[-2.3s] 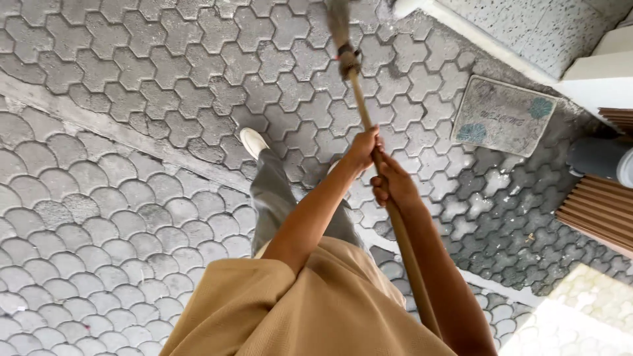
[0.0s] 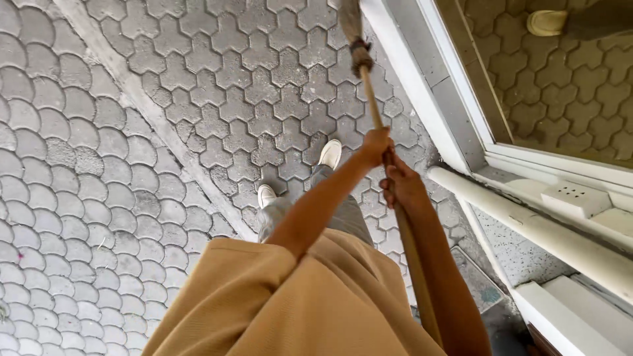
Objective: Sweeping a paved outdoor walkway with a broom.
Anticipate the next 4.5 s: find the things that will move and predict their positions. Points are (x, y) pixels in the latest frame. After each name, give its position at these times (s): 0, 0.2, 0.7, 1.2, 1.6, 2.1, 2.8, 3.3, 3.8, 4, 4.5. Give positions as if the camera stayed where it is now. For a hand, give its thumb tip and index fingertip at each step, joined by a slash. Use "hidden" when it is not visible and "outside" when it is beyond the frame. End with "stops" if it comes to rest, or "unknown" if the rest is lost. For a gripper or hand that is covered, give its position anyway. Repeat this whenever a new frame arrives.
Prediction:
wooden-handled straw broom: (385, 148) (357, 149) (352, 113) (247, 97) (298, 78) (260, 48) (204, 44) (260, 19) outside outside outside
small cream scrap of litter: hidden hidden hidden hidden hidden outside outside (64, 38) stops
left hand: (388, 129)/(388, 139) (362, 149)/(361, 151) (357, 108)/(358, 110) (255, 84)/(261, 95) (313, 75)/(311, 82) (280, 54)/(282, 62) (215, 41)/(222, 44) (272, 21)/(278, 27) outside outside outside
right hand: (388, 168)/(390, 152) (367, 168)/(364, 158) (357, 133)/(356, 118) (252, 104)/(253, 92) (289, 80)/(292, 70) (252, 53)/(259, 42) (195, 40)/(202, 32) (248, 8)/(251, 4) outside outside outside

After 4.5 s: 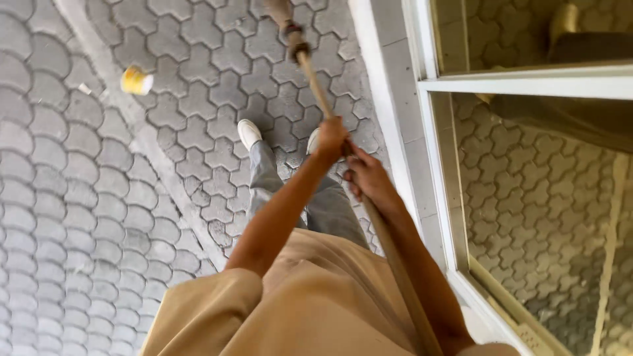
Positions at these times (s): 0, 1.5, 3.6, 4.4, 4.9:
wooden-handled straw broom: (343, 146) (303, 142) (286, 47) outside (207, 106)
yellow paper cup: (136, 82) (106, 139) stops
left hand: (346, 131)/(346, 137) (311, 126)/(310, 125) (283, 43)/(282, 47) (252, 21)/(254, 23) (203, 125)/(217, 103)
right hand: (351, 160)/(349, 146) (291, 144)/(295, 130) (286, 33)/(285, 22) outside (245, 108)/(227, 92)

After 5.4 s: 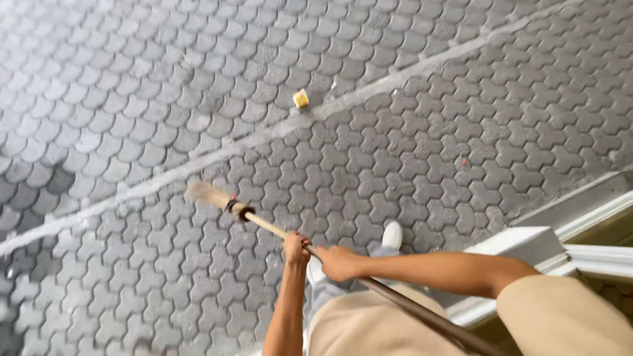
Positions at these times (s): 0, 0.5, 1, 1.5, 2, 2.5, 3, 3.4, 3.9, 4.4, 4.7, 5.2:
wooden-handled straw broom: (302, 243) (390, 241) (457, 179) (410, 207) (439, 162) (361, 209) (338, 169) (366, 186) (297, 189) (379, 159) (304, 158) (366, 126)
left hand: (296, 229)/(296, 230) (383, 235)/(381, 240) (445, 172)/(448, 175) (406, 214)/(387, 207) (450, 162)/(435, 166) (359, 217)/(353, 217) (340, 165)/(334, 171) (370, 187)/(353, 187) (283, 188)/(289, 188) (393, 165)/(374, 163) (300, 159)/(302, 162) (372, 135)/(353, 134)
right hand: (325, 263)/(322, 250) (405, 235)/(402, 235) (477, 191)/(468, 187) (427, 204)/(424, 206) (461, 174)/(465, 180) (385, 210)/(380, 207) (356, 176)/(357, 173) (375, 189)/(377, 186) (307, 186)/(309, 183) (383, 168)/(389, 166) (317, 163)/(319, 159) (368, 126)/(371, 126)

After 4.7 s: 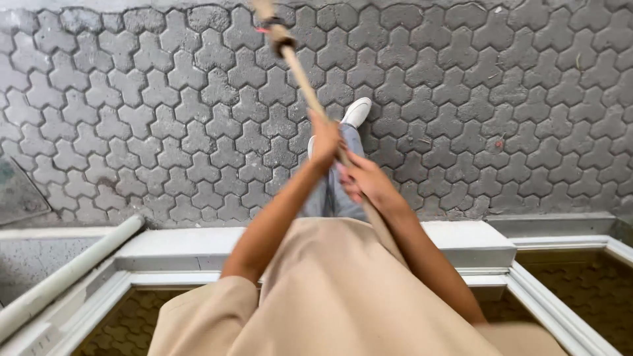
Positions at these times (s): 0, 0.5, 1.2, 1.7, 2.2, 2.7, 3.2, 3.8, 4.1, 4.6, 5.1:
wooden-handled straw broom: (326, 129) (425, 117) (368, 79) (340, 34) (382, 70) (260, 17) (390, 2) outside outside outside outside
left hand: (320, 113)/(322, 120) (425, 120)/(402, 100) (371, 90)/(347, 76) (332, 23)/(344, 38) (382, 91)/(394, 76) (272, 16)/(251, 12) (401, 22)/(382, 10) outside outside outside outside
right hand: (339, 169)/(343, 150) (429, 145)/(432, 133) (391, 102)/(385, 97) (356, 72)/(359, 63) (384, 91)/(389, 86) (272, 31)/(275, 22) (380, 22)/(390, 19) outside outside outside outside

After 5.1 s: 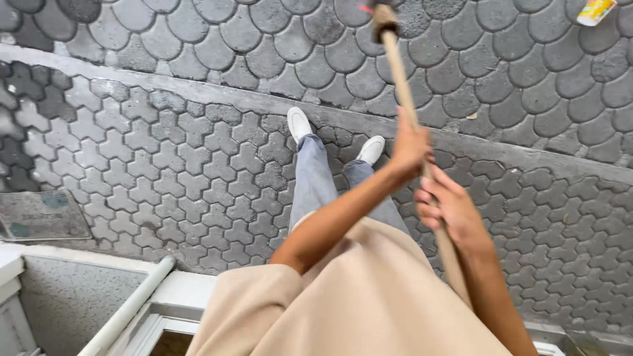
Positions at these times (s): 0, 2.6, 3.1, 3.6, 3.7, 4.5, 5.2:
wooden-handled straw broom: (417, 138) outside outside outside outside outside outside
left hand: (420, 134)/(397, 110) outside outside outside outside outside outside
right hand: (421, 181)/(420, 161) outside outside outside outside outside outside

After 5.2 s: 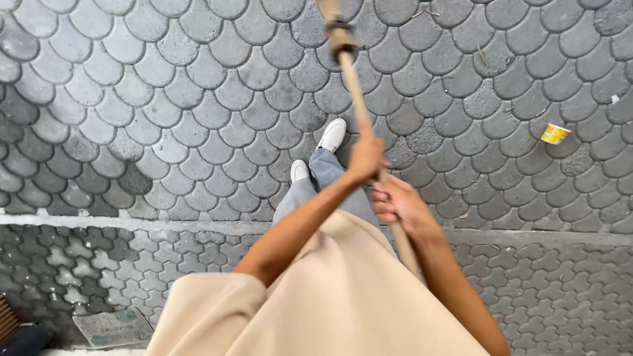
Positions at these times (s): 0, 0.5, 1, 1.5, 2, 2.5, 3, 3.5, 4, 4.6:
wooden-handled straw broom: (368, 133) (378, 134) (271, 90) (335, 82) (196, 51) outside outside outside outside outside
left hand: (377, 146)/(360, 123) (381, 132)/(369, 114) (286, 89)/(260, 72) (352, 91)/(332, 66) (210, 45)/(198, 38) outside (324, 22)/outside outside outside outside
right hand: (375, 187)/(374, 183) (381, 160)/(386, 163) (286, 127)/(286, 121) (330, 120)/(334, 117) (197, 58)/(195, 56) (275, 59)/(285, 59) (299, 0)/(302, 4) outside outside outside

